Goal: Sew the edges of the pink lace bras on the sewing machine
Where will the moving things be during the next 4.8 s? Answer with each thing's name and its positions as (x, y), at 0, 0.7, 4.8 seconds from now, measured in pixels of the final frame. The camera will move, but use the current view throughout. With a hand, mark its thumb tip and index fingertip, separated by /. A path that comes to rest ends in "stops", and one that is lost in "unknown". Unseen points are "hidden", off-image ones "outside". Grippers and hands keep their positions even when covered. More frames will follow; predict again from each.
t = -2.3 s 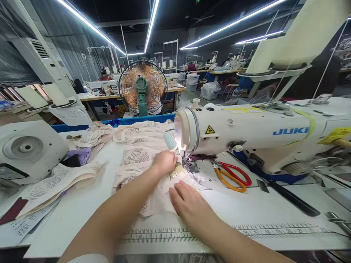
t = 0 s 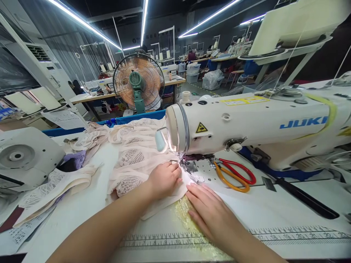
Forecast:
pink lace bra: (139, 172) (139, 171) (142, 135)
left hand: (181, 180)/(180, 173) (180, 174)/(180, 171) (102, 179)/(104, 172)
right hand: (192, 208)/(186, 196) (191, 209)/(184, 193) (176, 181)/(171, 183)

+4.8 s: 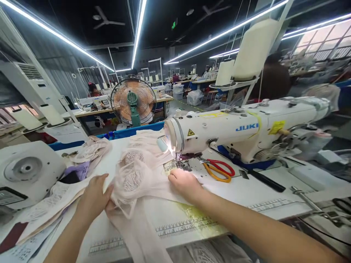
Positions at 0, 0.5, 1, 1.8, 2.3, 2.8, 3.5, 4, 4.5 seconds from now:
pink lace bra: (137, 188) (135, 188) (137, 185) (136, 180) (139, 177) (140, 178) (138, 175) (143, 179) (151, 185)
left hand: (116, 180)/(115, 176) (184, 195)/(182, 184) (184, 184)/(178, 171) (181, 174)/(176, 166) (177, 184)/(180, 183) (176, 180)/(180, 177) (170, 170)/(172, 169) unknown
right hand: (176, 180)/(172, 182) (194, 209)/(184, 199) (197, 210)/(189, 197) (190, 200)/(184, 189) (181, 198)/(176, 186) (189, 199)/(182, 191) (184, 205)/(177, 199) unknown

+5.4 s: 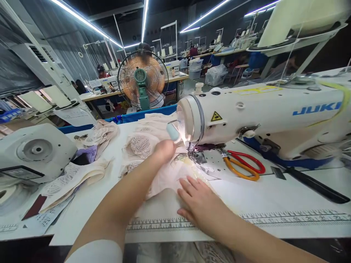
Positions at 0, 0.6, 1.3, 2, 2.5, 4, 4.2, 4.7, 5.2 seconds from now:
pink lace bra: (147, 162) (147, 161) (148, 160) (149, 157) (150, 157) (147, 134) stops
pink lace bra: hidden hidden hidden hidden hidden hidden outside (208, 261) (179, 258)
left hand: (176, 146)/(172, 148) (185, 179)/(186, 167) (188, 173)/(188, 164) (188, 168)/(187, 161) (189, 175)/(196, 171) (145, 193)/(149, 179) outside/(177, 259) outside/(194, 259) (123, 243)/(139, 228)
right hand: (177, 211)/(176, 192) (195, 208)/(188, 186) (198, 200)/(195, 180) (196, 198)/(192, 176) (195, 197)/(192, 175) unknown

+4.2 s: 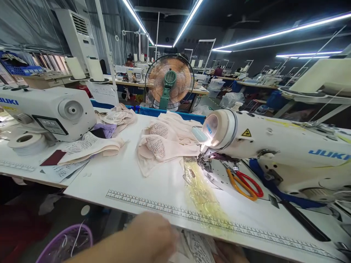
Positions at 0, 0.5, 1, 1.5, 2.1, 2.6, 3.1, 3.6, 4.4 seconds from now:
pink lace bra: (195, 248) (191, 251) (191, 227) (162, 169) (161, 170) (160, 166) (158, 164) (162, 162) (166, 158)
left hand: (175, 244)/(176, 235) outside/(178, 246) (148, 202)/(156, 198) (152, 163)/(156, 161) (204, 186)/(197, 173) (205, 174)/(198, 164) (202, 169)/(196, 160) (189, 174)/(193, 174) (196, 174)/(201, 174)

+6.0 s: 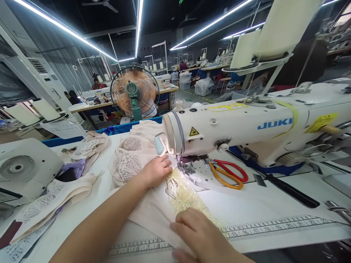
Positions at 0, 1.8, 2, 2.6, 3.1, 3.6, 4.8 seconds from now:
right hand: (175, 241)/(172, 229) (172, 194)/(169, 182) (172, 191)/(168, 179) (189, 208)/(183, 196) (189, 209)/(183, 200) (189, 208)/(184, 196) (190, 207)/(183, 194)

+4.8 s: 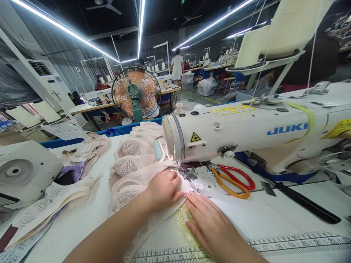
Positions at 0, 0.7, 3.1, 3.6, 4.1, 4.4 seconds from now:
pink lace bra: (136, 184) (135, 184) (141, 165) stops
pink lace bra: hidden hidden hidden hidden (130, 214) (132, 205)
left hand: (184, 194)/(180, 184) (182, 194)/(180, 182) (137, 222)/(140, 200) unknown

